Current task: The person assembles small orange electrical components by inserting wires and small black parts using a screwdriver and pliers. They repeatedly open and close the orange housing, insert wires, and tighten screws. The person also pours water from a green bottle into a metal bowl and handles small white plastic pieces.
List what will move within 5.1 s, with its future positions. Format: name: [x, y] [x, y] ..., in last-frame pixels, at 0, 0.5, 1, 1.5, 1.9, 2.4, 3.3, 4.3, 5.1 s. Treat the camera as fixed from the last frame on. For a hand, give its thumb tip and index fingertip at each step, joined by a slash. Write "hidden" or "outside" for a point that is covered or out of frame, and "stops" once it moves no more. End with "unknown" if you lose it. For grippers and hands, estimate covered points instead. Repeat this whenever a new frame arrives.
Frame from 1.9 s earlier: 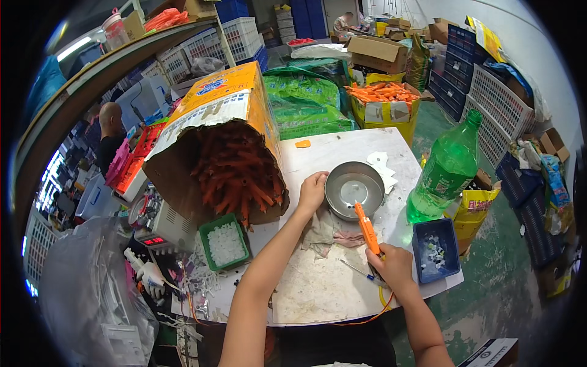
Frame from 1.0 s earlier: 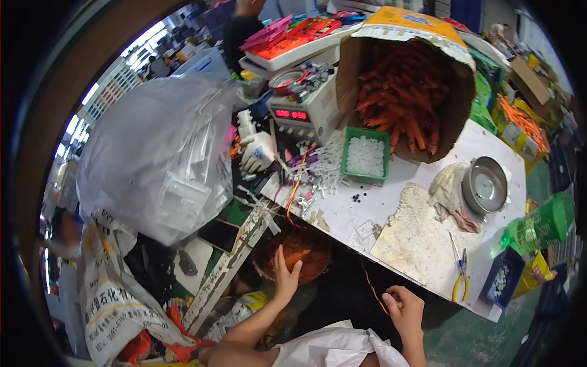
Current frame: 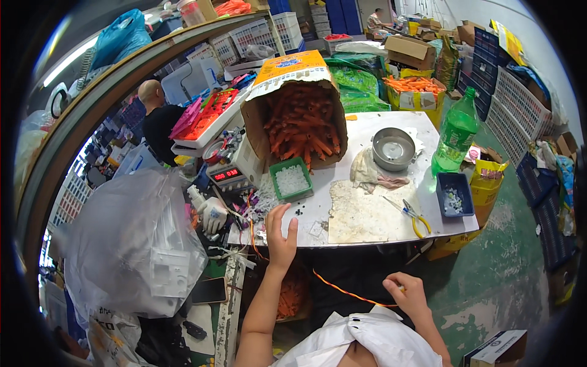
orange plastic device housing body: hidden hidden hidden hidden [290, 141] [386, 218] [360, 216] [361, 220] [363, 223]
twisted red-yellow power wire with yellow plug: [349, 294] [355, 291] [369, 288] [370, 269] [375, 265] [380, 252] [369, 261] [365, 270] [366, 272]
left hand: [295, 220]/[288, 207] [298, 228]/[292, 215] [329, 200]/[326, 184] [301, 144]/[300, 133] [294, 139]/[287, 137] [373, 233]/[382, 228] [369, 220]/[366, 219] [369, 226]/[365, 226] [370, 229]/[366, 227]
right hand: [384, 283]/[388, 281] [387, 283]/[391, 282] [401, 285]/[403, 285] [391, 243]/[393, 244] [399, 241]/[401, 243] [388, 212]/[383, 213] [369, 241]/[380, 234] [368, 244]/[378, 239] [370, 245]/[380, 243]

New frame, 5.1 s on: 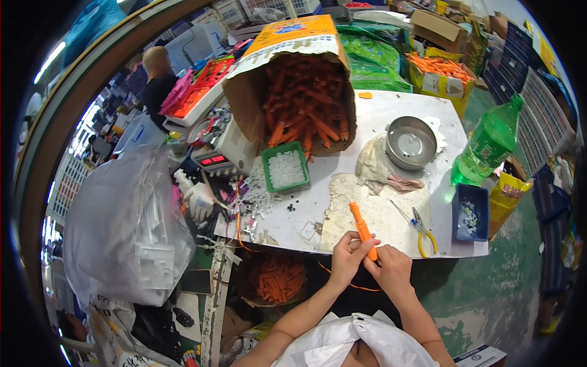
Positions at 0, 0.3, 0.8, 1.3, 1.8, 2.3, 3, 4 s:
orange plastic device housing body: [363, 231] [354, 225] [355, 211] [359, 214] [359, 215] [367, 215] [365, 234] [373, 248]
small screwdriver with blue and clear handle: [409, 218] [409, 218] [409, 218] [409, 218] [409, 218] [409, 218] [397, 230] [405, 240]
left hand: [370, 241]/[367, 236] [360, 235]/[359, 229] [352, 218]/[363, 216] [355, 221]/[365, 218] [356, 222]/[366, 219] [364, 223]/[374, 218] [367, 248]/[370, 236] [371, 260]/[375, 246]

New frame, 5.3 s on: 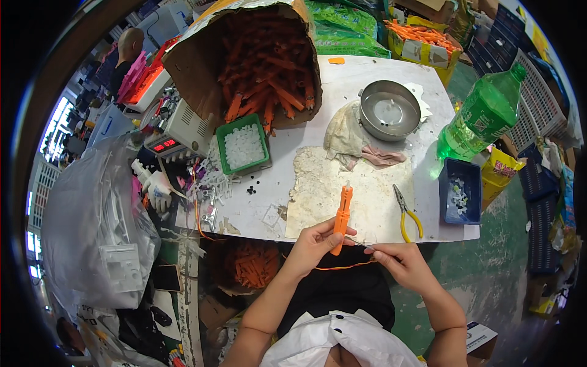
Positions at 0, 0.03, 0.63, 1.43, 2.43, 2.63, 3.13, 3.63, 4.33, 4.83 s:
orange plastic device housing body: [342, 219] [342, 219] [345, 224] [360, 237] [332, 226] [333, 225] [336, 229] [335, 226] [338, 229] [332, 223]
small screwdriver with blue and clear handle: [370, 247] [370, 247] [372, 249] [396, 197] [374, 232] [375, 232] [376, 238] [372, 240] [374, 242] [369, 239]
left hand: [343, 235]/[348, 219] [342, 234]/[348, 218] [344, 236]/[349, 222] [350, 243]/[363, 228] [331, 238]/[335, 210] [331, 237]/[337, 210] [331, 238]/[337, 215] [331, 236]/[337, 214] [332, 237]/[338, 217] [334, 229]/[336, 213]
right hand: [377, 254]/[371, 249] [376, 255]/[369, 251] [375, 254]/[369, 254] [388, 209]/[378, 211] [393, 246]/[382, 232] [393, 246]/[383, 232] [380, 251]/[377, 237] [387, 252]/[377, 241] [387, 253]/[379, 243] [377, 249]/[372, 237]

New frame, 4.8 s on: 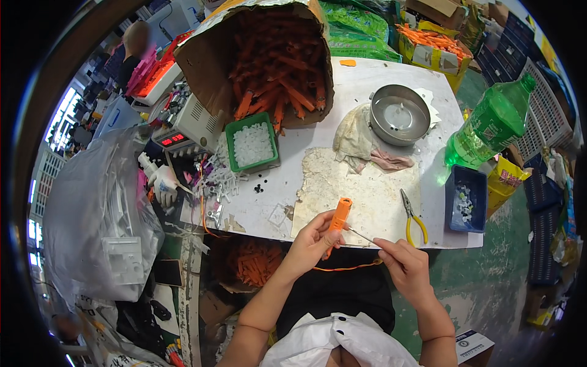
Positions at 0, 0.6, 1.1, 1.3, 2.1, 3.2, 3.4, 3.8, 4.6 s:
orange plastic device housing body: [338, 225] [344, 231] [342, 227] [338, 220] [347, 213] [335, 204] [341, 207] [351, 220] [351, 221]
orange plastic housing cover: hidden hidden hidden hidden hidden [333, 199] [341, 204] [351, 217] [367, 192]
small screwdriver with blue and clear handle: [375, 243] [377, 243] [377, 242] [371, 245] [377, 239] [403, 206] [402, 185] stops
left hand: [339, 231]/[343, 215] [347, 244]/[344, 217] [347, 234]/[346, 212] [343, 223]/[344, 208] [353, 218]/[350, 198] [337, 204]/[338, 191] [339, 209]/[339, 194] [234, 295]/[207, 262] outside
right hand: [381, 253]/[377, 240] [385, 247]/[381, 243] [386, 252]/[378, 240] [378, 255]/[374, 245] [391, 252]/[382, 239] [403, 220]/[400, 206] [372, 213]/[376, 194] [364, 229]/[363, 212] [360, 230]/[364, 212]

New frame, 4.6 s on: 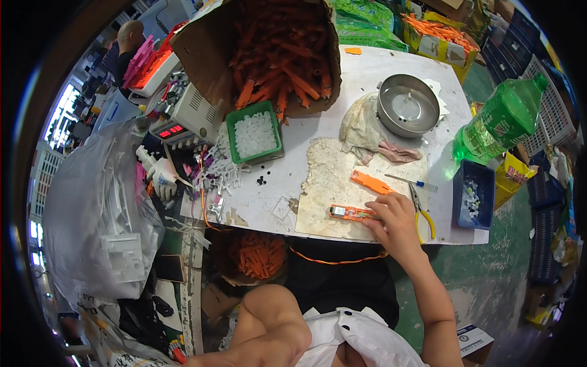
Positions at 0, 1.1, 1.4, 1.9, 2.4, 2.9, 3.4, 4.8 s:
small silver motor with black end: [338, 211] [338, 211] [338, 211] [338, 211] [338, 211] [338, 211] [338, 211] [352, 231]
left hand: outside outside outside outside outside outside [332, 227]/[329, 209] [357, 247]/[353, 214]
right hand: [368, 224]/[372, 206] [366, 228]/[370, 208] [370, 229]/[374, 210] [371, 231]/[375, 212] [370, 233]/[375, 214] [367, 233]/[372, 215] [371, 235]/[377, 218] [372, 231]/[353, 232]

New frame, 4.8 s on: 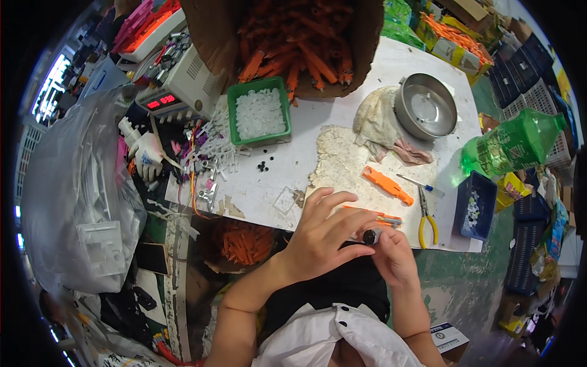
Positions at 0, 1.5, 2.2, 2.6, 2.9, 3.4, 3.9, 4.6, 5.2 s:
small silver motor with black end: [370, 237] [373, 261] [372, 258] [371, 260] [372, 259] [372, 259] [365, 262] [369, 260] hidden
left hand: [370, 252]/[372, 219] [368, 272]/[370, 239] [364, 266]/[363, 228] [364, 268]/[364, 228] [367, 268]/[368, 229] [371, 267]/[375, 236] [369, 268]/[369, 249] [360, 267]/[366, 249] [362, 266]/[367, 251]
right hand: [385, 235]/[363, 233] [377, 262]/[362, 257] [382, 255]/[358, 256] [381, 257]/[356, 258] [382, 257]/[356, 257] [380, 259]/[354, 262] [369, 256]/[350, 258] [367, 266]/[371, 254] [373, 266]/[372, 256]

